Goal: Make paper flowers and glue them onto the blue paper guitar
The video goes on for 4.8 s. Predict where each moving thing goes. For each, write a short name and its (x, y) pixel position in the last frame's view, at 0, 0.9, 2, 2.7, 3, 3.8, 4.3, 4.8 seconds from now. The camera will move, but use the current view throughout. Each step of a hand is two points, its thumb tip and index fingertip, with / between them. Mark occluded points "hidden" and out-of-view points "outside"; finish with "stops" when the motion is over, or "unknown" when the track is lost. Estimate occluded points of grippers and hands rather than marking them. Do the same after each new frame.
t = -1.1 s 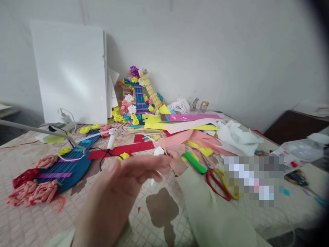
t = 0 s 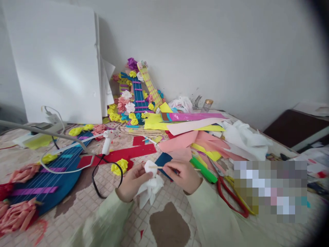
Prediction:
white paper flower: (151, 184) (149, 197) (151, 199) (153, 200) (153, 198) (153, 195) (152, 194) (154, 187)
thin wooden stick: (166, 168) (174, 168) (163, 176) (163, 176) (164, 175) stops
left hand: (155, 174)/(154, 168) (154, 172)/(159, 175) (154, 179)/(157, 177) (155, 180)/(156, 177) (156, 179)/(157, 176) (156, 178)/(157, 173) stops
right hand: (166, 169)/(164, 173) (163, 173)/(160, 171) (160, 177)/(155, 177) (160, 178)/(155, 176) (160, 178)/(156, 178) stops

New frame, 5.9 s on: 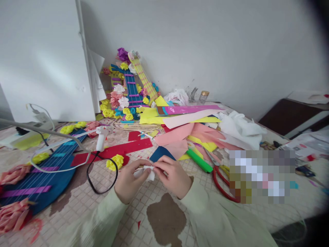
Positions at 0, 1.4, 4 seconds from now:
white paper flower: (148, 174) (149, 165) (158, 157)
thin wooden stick: (159, 169) (164, 160) (168, 156)
right hand: (156, 169)/(150, 166) (163, 160)/(158, 161) (165, 155)/(166, 162)

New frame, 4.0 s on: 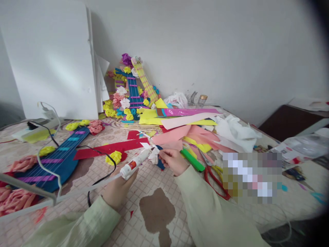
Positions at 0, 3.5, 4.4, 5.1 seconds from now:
white hot glue gun: hidden (102, 124) (101, 132) (101, 133)

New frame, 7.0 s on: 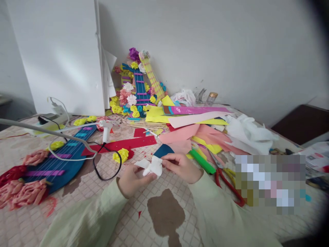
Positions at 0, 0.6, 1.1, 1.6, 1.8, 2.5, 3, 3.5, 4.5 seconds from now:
thin wooden stick: (167, 162) (167, 162) (165, 161) (164, 161) (164, 162) (164, 161) (164, 160) (164, 158) (164, 149)
left hand: (155, 176)/(155, 169) (154, 173)/(153, 166) (152, 168)/(153, 165) (153, 169)/(152, 164) (153, 170)/(153, 166) (152, 165)/(153, 166) (152, 167)/(151, 165) (149, 166)/(149, 162) (157, 172)/(157, 170)
right hand: (163, 162)/(158, 164) (161, 165)/(159, 165) (161, 164)/(157, 161) (162, 164)/(156, 161) (161, 165)/(157, 162) (160, 161)/(157, 161) (163, 161)/(158, 163) (164, 160)/(159, 160) (161, 163)/(159, 154)

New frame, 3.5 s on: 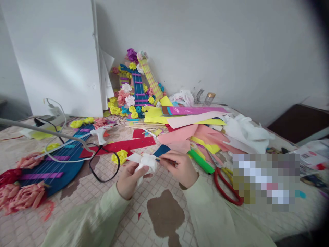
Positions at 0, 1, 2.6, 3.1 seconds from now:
white paper flower: (146, 164) (152, 172) (152, 188) (152, 188)
thin wooden stick: (163, 159) (163, 149) (168, 154) (169, 155)
white hot glue gun: (100, 134) (100, 134) (97, 130) (108, 130)
left hand: (148, 167)/(148, 163) (156, 173)/(157, 170) (107, 132)/(105, 130) (110, 135)/(107, 133)
right hand: (163, 161)/(158, 161) (160, 164)/(158, 154) (169, 156)/(164, 156) (169, 155)/(164, 157)

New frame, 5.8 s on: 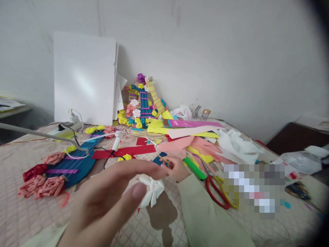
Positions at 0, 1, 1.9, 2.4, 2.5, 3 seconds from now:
white paper flower: (150, 189) (149, 173) (145, 189) stops
thin wooden stick: (164, 160) (161, 148) (160, 172) (165, 170) (165, 169) (158, 171)
right hand: (163, 166)/(160, 161) (158, 155)/(156, 154) (158, 173)/(159, 177) (156, 171)/(157, 174) (156, 171)/(157, 173) (153, 171)/(152, 172)

